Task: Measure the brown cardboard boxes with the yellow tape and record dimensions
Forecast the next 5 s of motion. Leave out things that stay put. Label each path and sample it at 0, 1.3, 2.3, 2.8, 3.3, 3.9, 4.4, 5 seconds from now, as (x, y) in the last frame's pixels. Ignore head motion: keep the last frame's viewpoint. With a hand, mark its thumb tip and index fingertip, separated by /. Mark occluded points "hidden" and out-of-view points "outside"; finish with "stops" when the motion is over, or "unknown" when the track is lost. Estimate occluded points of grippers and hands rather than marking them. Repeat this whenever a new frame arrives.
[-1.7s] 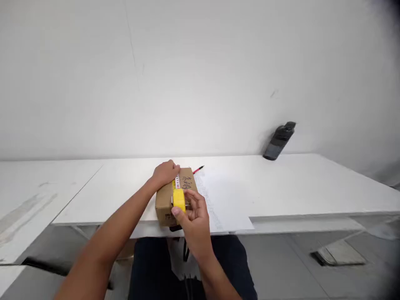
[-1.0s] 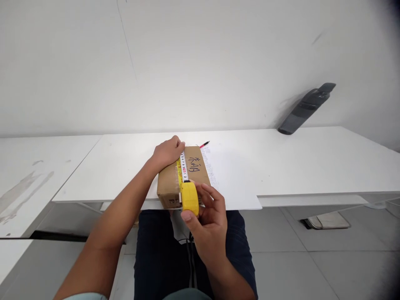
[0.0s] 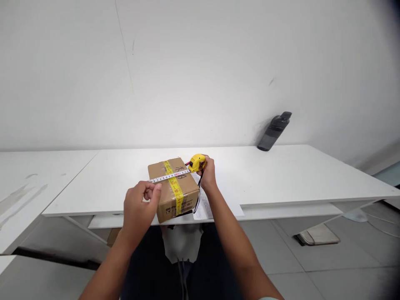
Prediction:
yellow tape measure: (198, 163) (192, 168) (183, 160) (182, 160) (184, 160) (185, 162) (175, 156) (184, 176)
red and black pen: (194, 159) (194, 159) (212, 158) (211, 158) (211, 158) (211, 159) (212, 157) (198, 170)
left hand: (157, 186)/(155, 193) (199, 172)/(194, 160) (187, 160)/(185, 152) (187, 162)/(184, 152) (189, 162)/(186, 153) (190, 164)/(188, 154) (179, 157)/(177, 150) (193, 175)/(182, 163)
right hand: (205, 156)/(198, 159) (211, 163)/(203, 155) (202, 155)/(201, 162) (200, 159)/(201, 166) (201, 159)/(202, 165) (202, 158)/(203, 165) (203, 158)/(204, 165) (196, 164)/(194, 162)

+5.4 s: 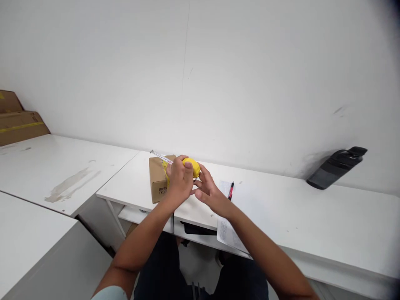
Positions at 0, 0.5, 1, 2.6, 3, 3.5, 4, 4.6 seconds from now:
yellow tape measure: (191, 167) (182, 180) (171, 176) (204, 171) (203, 170) (205, 171) (209, 175) (213, 178)
left hand: (195, 167)/(191, 157) (147, 140)/(152, 143) (170, 156)/(163, 159) (168, 172)/(161, 164) (167, 173)/(165, 169) (173, 175)/(170, 171) (174, 177)/(169, 173) (176, 177)/(178, 176)
right hand: (195, 189)/(197, 163) (178, 183)/(186, 182) (166, 176)/(176, 179) (212, 169)/(208, 163) (211, 172)/(207, 164) (213, 174)/(210, 166) (218, 179)/(215, 170) (220, 180)/(218, 171)

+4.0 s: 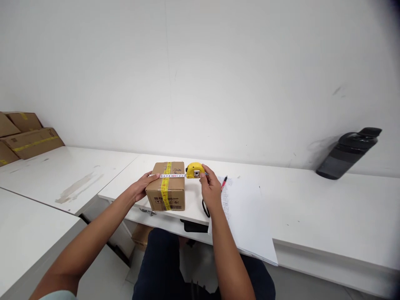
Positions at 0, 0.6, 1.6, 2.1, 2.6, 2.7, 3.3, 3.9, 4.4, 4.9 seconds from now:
brown cardboard box with yellow tape: (166, 186) (166, 186) (180, 193) (178, 190) (167, 192) (168, 192) (168, 189) (169, 189) (169, 181) (169, 181)
yellow tape measure: (195, 171) (199, 174) (200, 187) (196, 188) (223, 192) (213, 190) (213, 177) (194, 171) (193, 171) (196, 174)
left hand: (162, 175)/(160, 172) (164, 175)/(167, 175) (173, 183)/(167, 165) (178, 178)/(183, 171) (150, 203)/(143, 181) (152, 206)/(141, 181) (170, 205)/(144, 182) (156, 189)/(154, 169) (159, 188)/(159, 175) (156, 189)/(156, 176)
right hand: (203, 174)/(201, 166) (205, 175)/(205, 167) (202, 198)/(209, 184) (197, 200)/(202, 184) (232, 196)/(230, 191) (221, 198)/(222, 190) (223, 180)/(218, 174) (202, 171)/(201, 163) (197, 171)/(200, 163) (191, 176)/(200, 169)

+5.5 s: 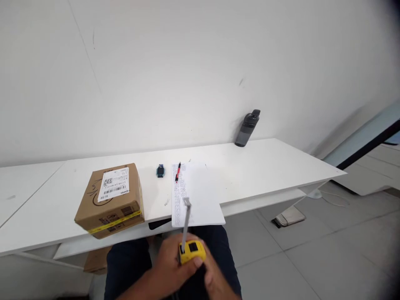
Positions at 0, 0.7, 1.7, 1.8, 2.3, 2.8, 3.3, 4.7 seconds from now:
yellow tape measure: (192, 252) (173, 177) (176, 179) (178, 181) stops
red and black pen: (177, 172) (173, 163) (197, 175) (200, 177) (194, 164) (195, 164) (196, 164) (187, 177)
white sheet of paper with handwriting: (196, 196) (187, 174) (193, 201) stops
left hand: (197, 255)/(196, 236) (177, 174)/(174, 176) (182, 178)/(175, 181) (182, 178)/(176, 182) (184, 182)/(178, 182) (184, 181)/(177, 182) (184, 181)/(181, 177) (185, 184)/(179, 177)
right hand: (206, 268)/(191, 241) (177, 169)/(170, 163) unknown

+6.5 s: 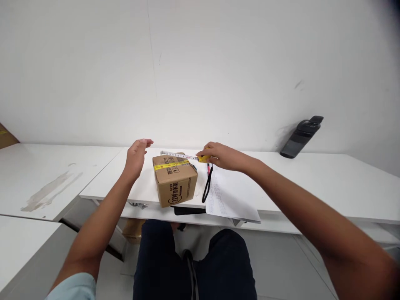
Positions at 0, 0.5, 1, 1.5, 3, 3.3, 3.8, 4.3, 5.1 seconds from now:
brown cardboard box with yellow tape: (174, 179) (174, 179) (174, 178) (174, 179) (159, 184) (158, 185) (158, 185) (158, 185) (158, 171)
yellow tape measure: (204, 157) (197, 156) (199, 152) (195, 174) (192, 164) (188, 167) (184, 166) (190, 168) (180, 166)
left hand: (146, 141)/(152, 143) (158, 177)/(158, 166) (159, 181)/(154, 160) (163, 161)/(154, 148) (140, 173)/(134, 169) (128, 165)/(130, 163) (145, 180)/(143, 169) (143, 182)/(141, 173) (165, 159)/(160, 151)
right hand: (205, 160)/(196, 157) (197, 159)/(189, 154) (199, 158)/(194, 145) (192, 176)/(190, 164) (194, 166)/(194, 154) (188, 170)/(189, 157) (187, 170)/(185, 156) (192, 171)/(189, 157) (193, 170)/(179, 166)

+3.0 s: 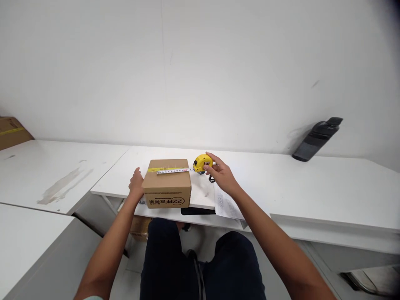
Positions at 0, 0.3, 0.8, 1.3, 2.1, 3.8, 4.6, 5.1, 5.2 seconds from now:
brown cardboard box with yellow tape: (168, 182) (168, 183) (168, 183) (168, 183) (168, 169) (165, 164) stops
yellow tape measure: (202, 163) (199, 166) (195, 165) (201, 167) (190, 165) (200, 173) stops
left hand: (150, 171)/(143, 166) (139, 163)/(140, 161) (155, 177)/(154, 167) (154, 180)/(151, 170) (176, 157)/(171, 150) (203, 171)/(200, 166) stops
right hand: (205, 165)/(205, 153) (199, 169)/(199, 156) (197, 169)/(196, 155) (203, 171)/(201, 156) (203, 169)/(189, 165) (234, 158)/(231, 166) (233, 160)/(234, 167) stops

